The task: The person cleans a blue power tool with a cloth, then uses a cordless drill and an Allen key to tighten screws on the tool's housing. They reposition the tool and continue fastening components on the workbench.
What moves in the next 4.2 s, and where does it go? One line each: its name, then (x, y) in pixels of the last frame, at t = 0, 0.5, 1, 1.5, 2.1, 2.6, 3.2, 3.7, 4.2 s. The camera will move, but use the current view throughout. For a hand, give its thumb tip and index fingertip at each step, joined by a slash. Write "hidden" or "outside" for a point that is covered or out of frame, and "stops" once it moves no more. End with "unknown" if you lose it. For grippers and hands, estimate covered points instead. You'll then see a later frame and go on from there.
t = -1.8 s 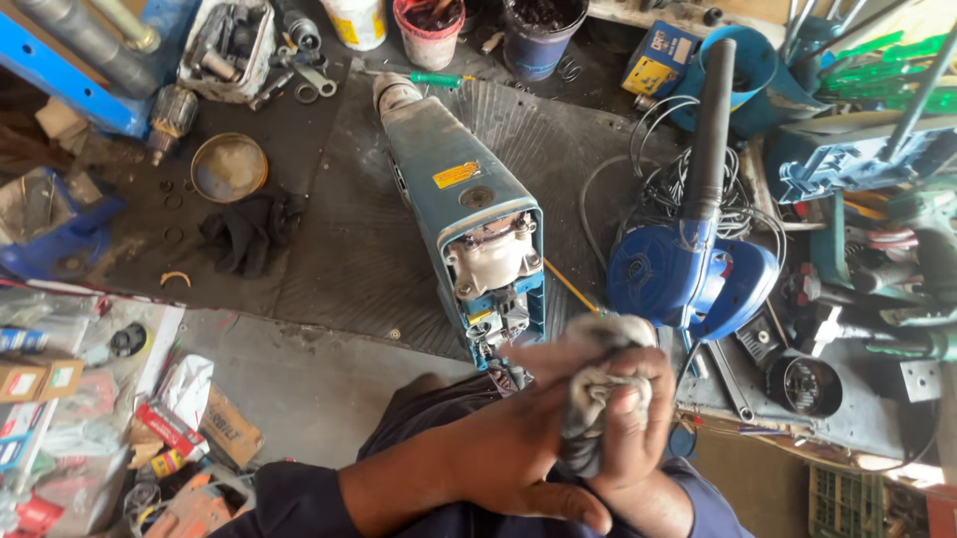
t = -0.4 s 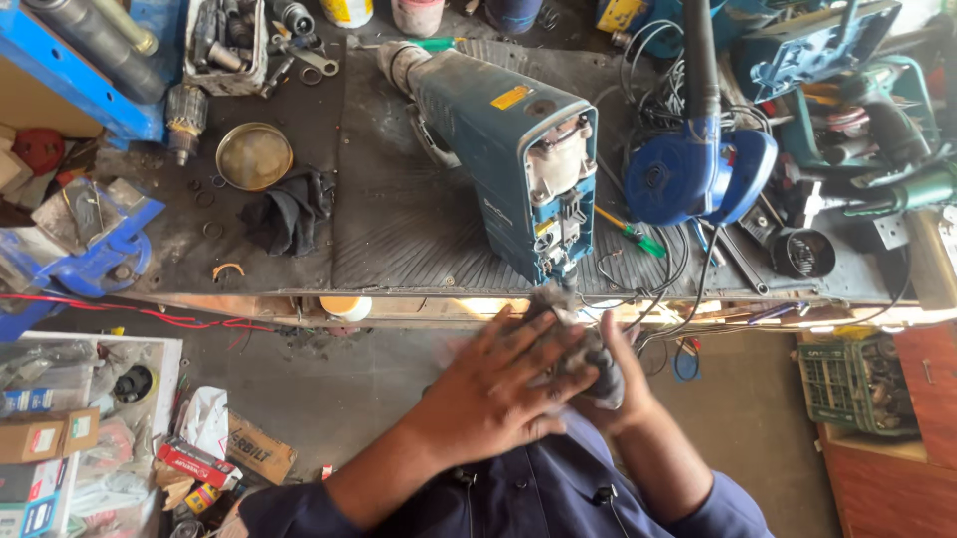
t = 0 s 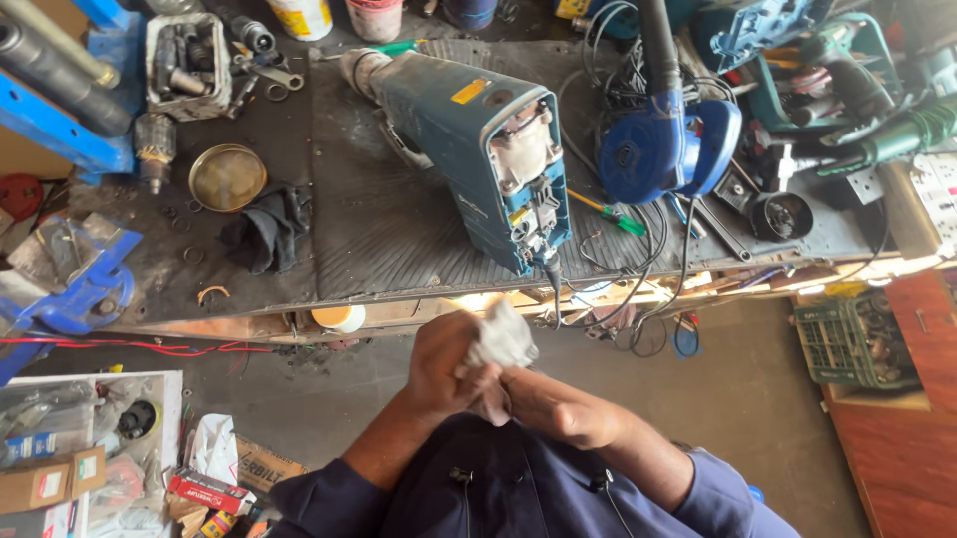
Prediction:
dirty wiping cloth: (501, 344) (415, 286) (502, 357) (524, 356) (683, 301) (881, 138) (867, 52) stops
left hand: (503, 366)/(493, 339) (426, 301)/(422, 277) (541, 418)/(551, 383) (511, 373)/(517, 372) (527, 329)/(534, 315) (648, 269)/(653, 253) (612, 318)/(609, 301) (570, 310)/(568, 296) (452, 290)/(450, 272)
right hand: (569, 409)/(474, 379) (493, 402)/(479, 323) (519, 328)/(523, 322) (520, 326)/(538, 338) (717, 238)/(711, 266) (913, 118)/(933, 70) (728, 170)/(718, 181) (646, 230)/(635, 221) (520, 235)/(585, 145)

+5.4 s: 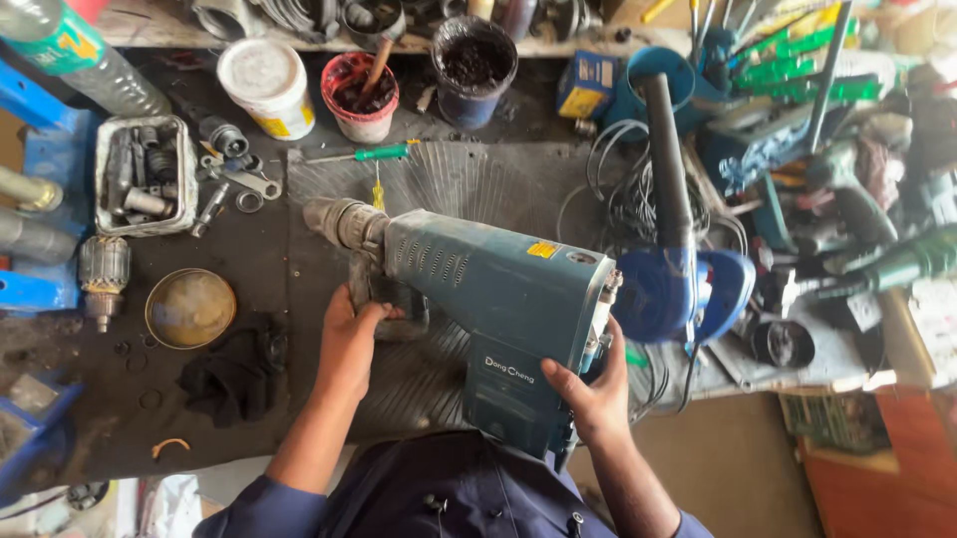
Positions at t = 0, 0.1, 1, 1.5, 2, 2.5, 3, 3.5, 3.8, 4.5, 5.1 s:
blue demolition hammer: (501, 299) (494, 308) (473, 361) (487, 352) (530, 351) (549, 333) (596, 341) (592, 345) (571, 345) (548, 348) (547, 343)
blue electric blower: (680, 290) (680, 290) (680, 290) (680, 290) (680, 290) (680, 290) (683, 304) (956, 527) outside (895, 476) (931, 498)
left hand: (383, 305)/(383, 288) (379, 304)/(379, 291) (397, 500)/(405, 445) (501, 446)/(534, 342) (552, 356)/(565, 290) (545, 362)/(551, 289) (595, 346)/(591, 314) (599, 357)/(584, 317) (582, 347)/(565, 309) (564, 398)/(487, 354) (563, 392)/(499, 344)
right hand: (549, 365)/(596, 311) (547, 374)/(590, 326) (552, 397)/(516, 400) (631, 417)/(541, 445) (686, 474)/(687, 488) (736, 439)/(708, 419) (702, 296)/(689, 291) outside (890, 532)/(880, 536) (828, 395)/(797, 394) (818, 407)/(817, 412)

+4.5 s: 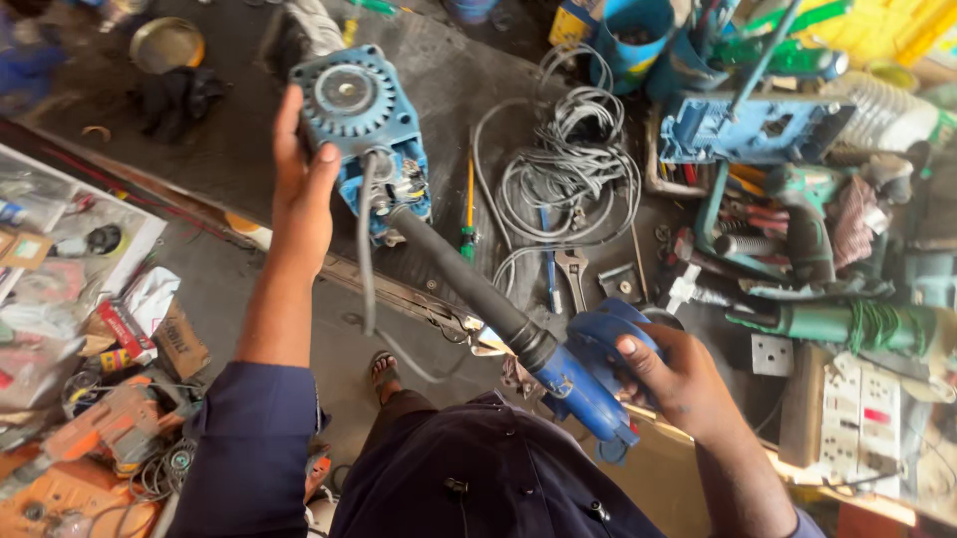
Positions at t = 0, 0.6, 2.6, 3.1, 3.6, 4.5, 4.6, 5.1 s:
blue demolition hammer: (354, 127) (361, 129) hidden (364, 131) (365, 124) (373, 125) (378, 119) (371, 115)
blue electric blower: (591, 377) (602, 400) outside outside outside hidden hidden hidden
right hand: (624, 340)/(618, 355) (611, 353)/(627, 381) outside unknown

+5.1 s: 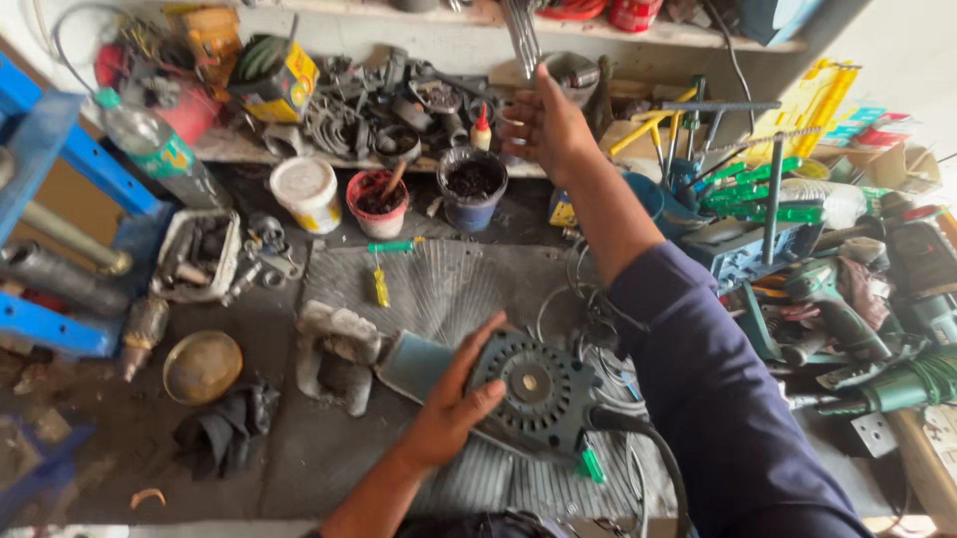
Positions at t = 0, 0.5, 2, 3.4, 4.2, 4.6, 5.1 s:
Allen key set in blue holder: (522, 33) (524, 20) (536, 21) (557, 453) outside outside outside
left hand: (499, 383)/(498, 320) (501, 389)/(500, 324) (500, 388)/(498, 322) (457, 387)/(494, 319) outside/(389, 507) outside outside
right hand: (544, 71)/(515, 95) (541, 50)/(538, 77) (592, 43)/(598, 78) (717, 456)/(698, 422) outside outside outside

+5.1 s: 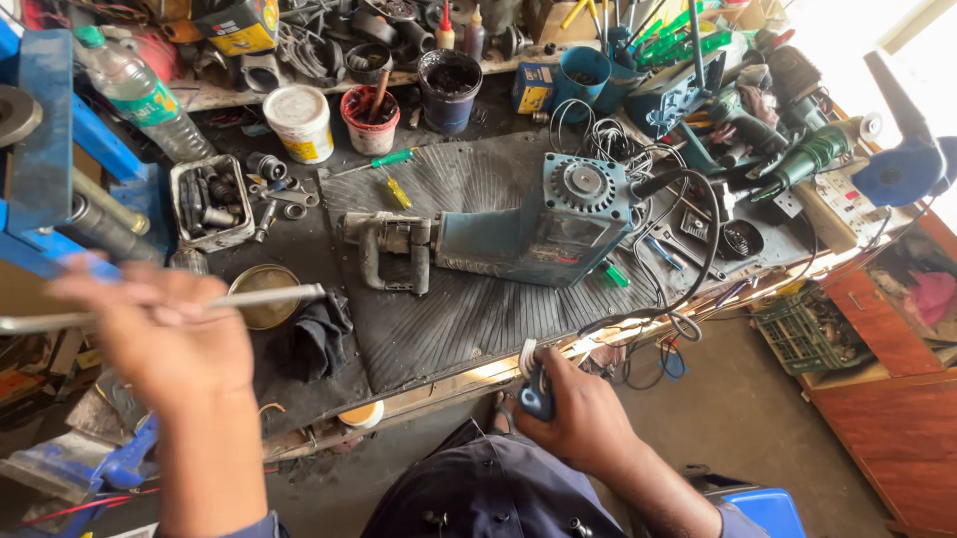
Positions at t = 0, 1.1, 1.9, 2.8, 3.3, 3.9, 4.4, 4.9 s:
Allen key set in blue holder: (535, 383) (483, 85) outside outside outside outside outside outside
large silver Allen key: (165, 309) (431, 218) (481, 10) (497, 178) (494, 197) (494, 201) stops
left hand: (101, 269)/(149, 291) (445, 155)/(463, 181) outside (510, 172)/(498, 179) (505, 186)/(494, 194) (505, 193)/(498, 194) stops
right hand: (508, 408)/(537, 361) (675, 299)/(747, 291) (697, 226)/(730, 209) outside outside outside outside outside

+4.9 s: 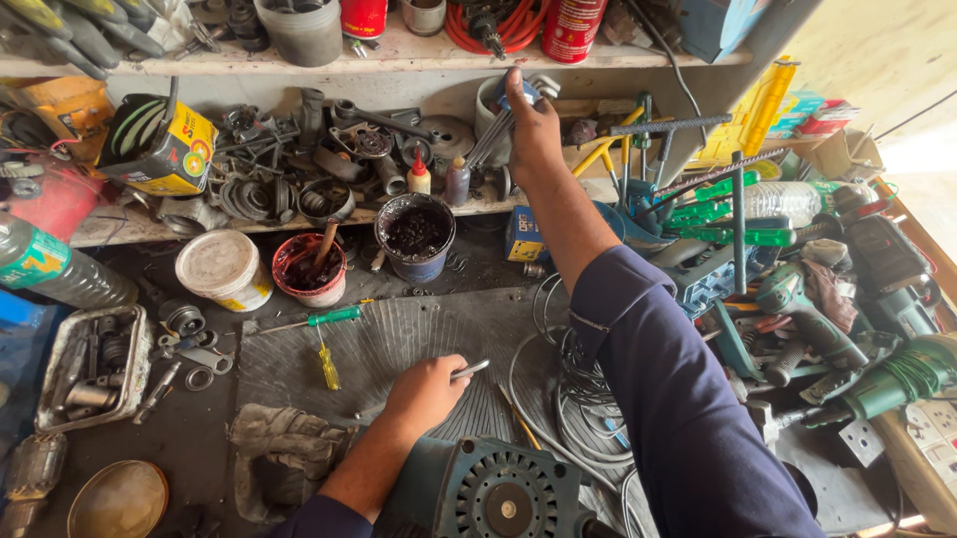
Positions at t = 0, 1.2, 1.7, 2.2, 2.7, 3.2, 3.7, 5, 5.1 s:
Allen key set in blue holder: (505, 114) outside outside outside outside (686, 476) (692, 463) (682, 474) (682, 474)
large silver Allen key: (464, 372) (521, 413) stops
left hand: (467, 378)/(463, 373) (432, 468)/(429, 463) outside outside outside (705, 531)/(687, 488) (696, 510)/(702, 470) (782, 511)/(779, 496) (778, 529)/(771, 526)
right hand: (515, 67)/(511, 81) outside outside outside outside (792, 525)/(789, 507) (778, 519)/(767, 500) (754, 326)/(784, 280) (768, 327)/(787, 276)

